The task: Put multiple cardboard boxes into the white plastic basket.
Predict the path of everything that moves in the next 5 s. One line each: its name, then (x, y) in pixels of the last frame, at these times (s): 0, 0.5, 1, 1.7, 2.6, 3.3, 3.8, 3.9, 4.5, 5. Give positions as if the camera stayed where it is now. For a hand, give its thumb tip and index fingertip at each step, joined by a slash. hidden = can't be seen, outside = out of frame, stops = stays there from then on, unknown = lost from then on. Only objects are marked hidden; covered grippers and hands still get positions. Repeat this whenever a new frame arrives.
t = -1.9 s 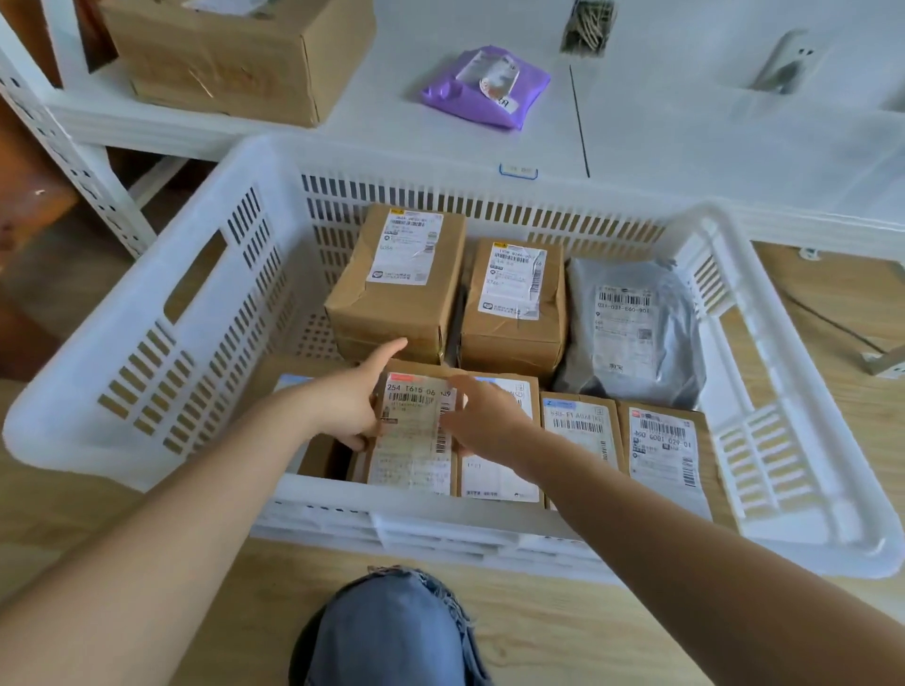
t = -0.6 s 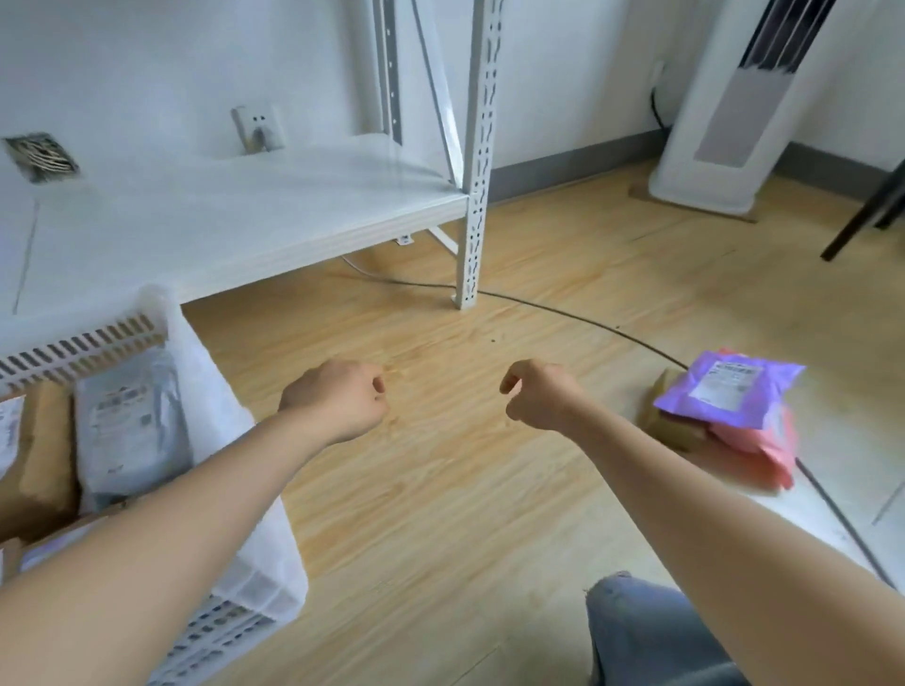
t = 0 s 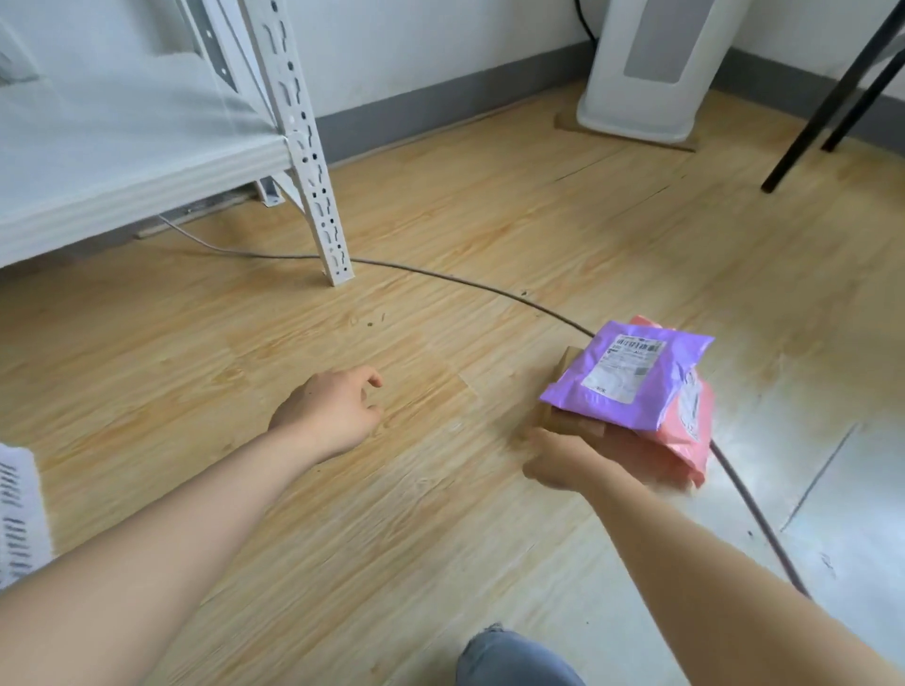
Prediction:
small cardboard box with white label: (568, 403) (563, 412) (555, 428) (484, 469) outside hidden hidden hidden hidden outside
left hand: (373, 399)/(383, 376) (501, 435)/(508, 418) (428, 446)/(437, 428) (418, 467)/(430, 441) outside unknown
right hand: (534, 463)/(529, 436) (543, 440)/(549, 411) (531, 443)/(535, 425) (470, 511)/(483, 468) outside unknown

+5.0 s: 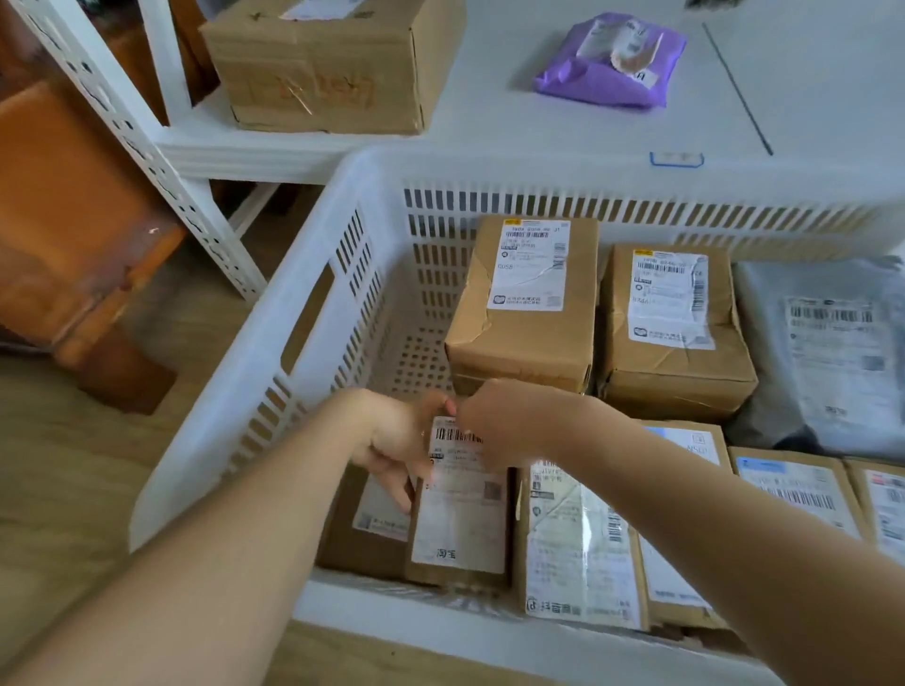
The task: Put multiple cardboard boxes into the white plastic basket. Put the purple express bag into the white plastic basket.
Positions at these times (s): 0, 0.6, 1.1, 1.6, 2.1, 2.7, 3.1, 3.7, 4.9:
small cardboard box with white label: (464, 495) (453, 470) stops
purple express bag: outside outside outside outside outside outside outside hidden (644, 320)
left hand: (433, 482)/(461, 426) (679, 288)/(656, 299) outside outside outside outside outside outside (570, 317)/(592, 275)
right hand: (477, 443)/(449, 418) (826, 358)/(806, 367) outside outside outside outside outside outside (718, 341)/(690, 280)

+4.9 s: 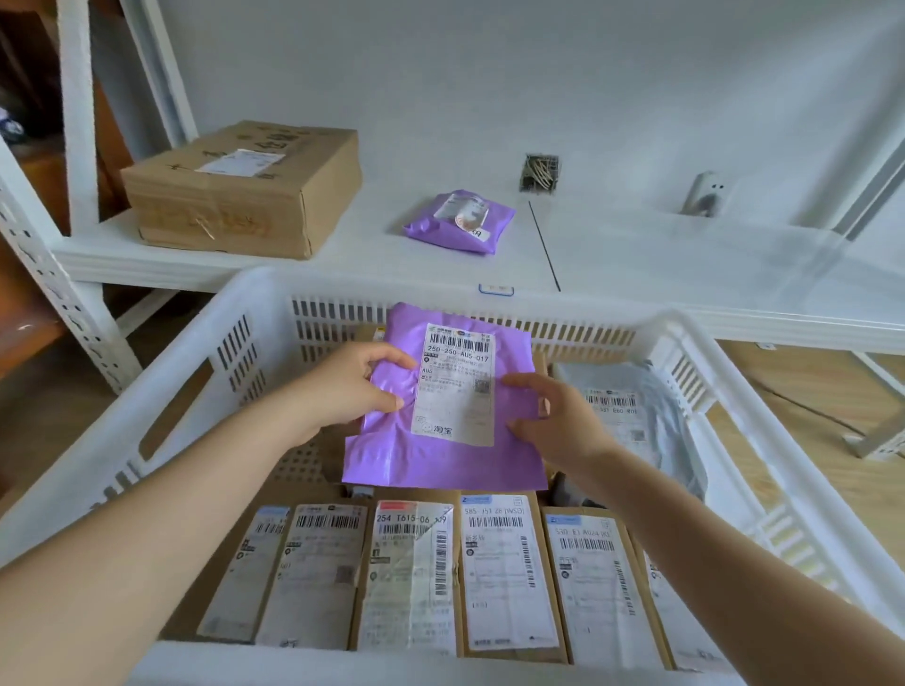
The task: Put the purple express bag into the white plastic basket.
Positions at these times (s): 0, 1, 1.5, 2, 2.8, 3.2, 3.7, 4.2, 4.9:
purple express bag: (450, 400) (621, 414) (618, 421) stops
left hand: (404, 400)/(420, 369) (569, 396)/(569, 365) (753, 104)/(770, 61) unknown
right hand: (515, 418)/(496, 374) (675, 444)/(666, 440) outside unknown

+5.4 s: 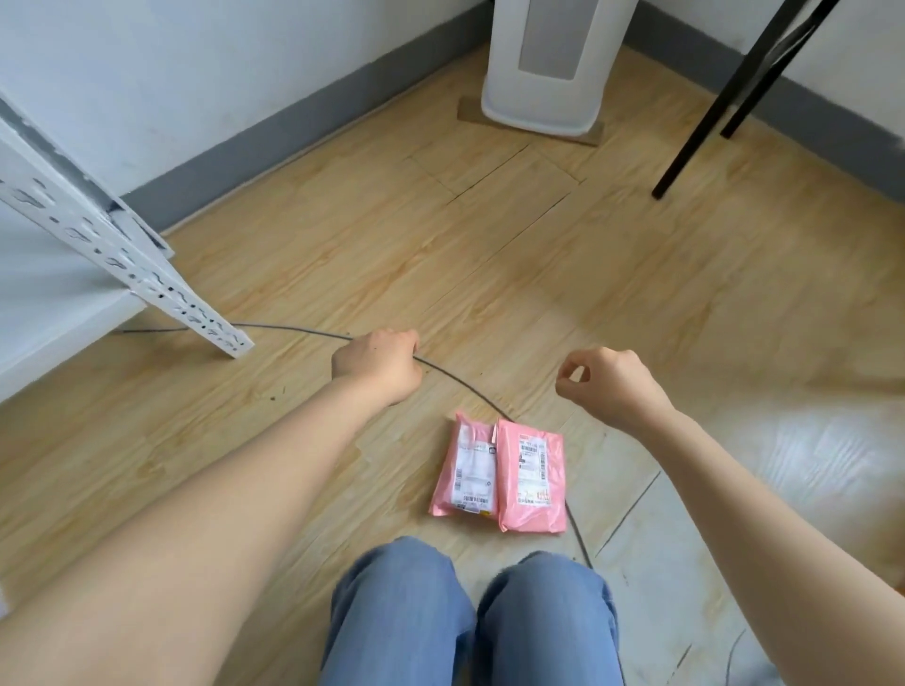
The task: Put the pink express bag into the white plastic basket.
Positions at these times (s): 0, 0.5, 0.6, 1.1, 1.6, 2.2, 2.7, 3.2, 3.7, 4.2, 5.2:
pink express bag with orange handwriting: (532, 477) (532, 477) (532, 477) (525, 481) (509, 481) (494, 480) (505, 397) (407, 12) hidden hidden hidden
pink express bag with yellow-marked label: (468, 470) (468, 470) (468, 470) (468, 472) (458, 494) (443, 503) hidden hidden hidden hidden hidden
left hand: (405, 357)/(409, 347) (444, 423)/(450, 400) (453, 443)/(461, 416) (473, 466)/(475, 426) (478, 440)/(461, 417) (485, 468)/(492, 439) (485, 386)/(483, 343) (332, 126)/outside unknown
right hand: (558, 380)/(558, 383) (530, 438)/(529, 425) (532, 457)/(535, 437) (525, 478)/(559, 451) (525, 476)/(551, 455) (504, 486)/(502, 453) (514, 405)/(524, 353) (507, 109)/outside unknown

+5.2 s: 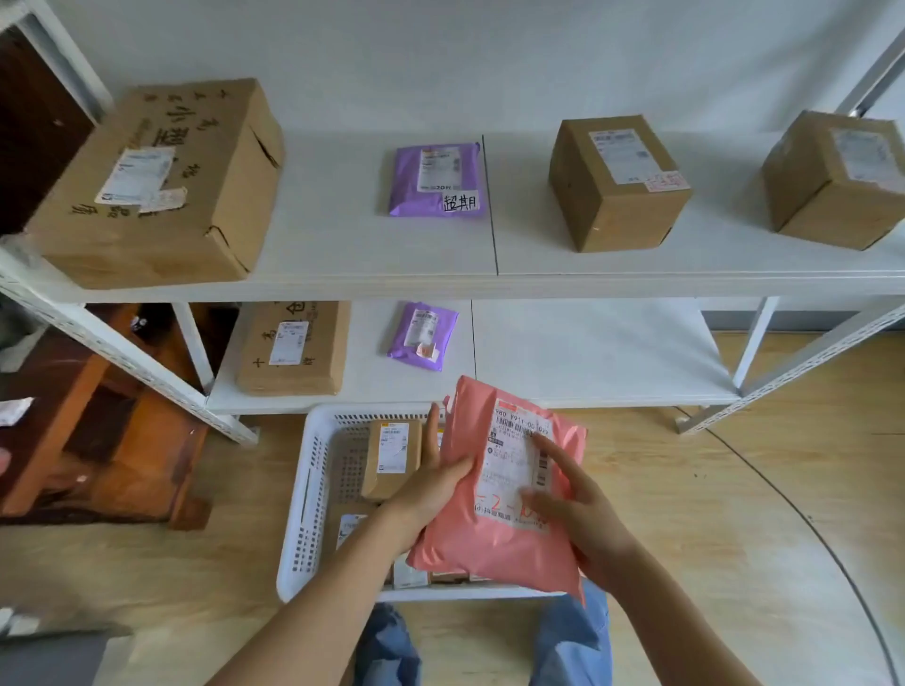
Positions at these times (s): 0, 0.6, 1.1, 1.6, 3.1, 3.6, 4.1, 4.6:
pink express bag with orange handwriting: (505, 485) (427, 515) (429, 480) (469, 454) (449, 458) stops
pink express bag with yellow-marked label: (426, 549) (364, 543) (383, 505) (386, 465) (393, 501) (393, 472) (335, 480) (347, 539)
left hand: (475, 449)/(437, 400) (404, 470)/(408, 449) (410, 454)/(403, 430) (381, 451)/(382, 434) (401, 483)/(391, 423) (384, 466)/(356, 437) (334, 463)/(330, 431) (341, 528)/(349, 499)
right hand: (520, 500)/(524, 443) (450, 529)/(455, 490) (446, 492)/(450, 461) (484, 467)/(483, 440) (416, 489)/(427, 429) (412, 474)/(442, 451) (351, 489)/(359, 450) (366, 548)/(360, 524)

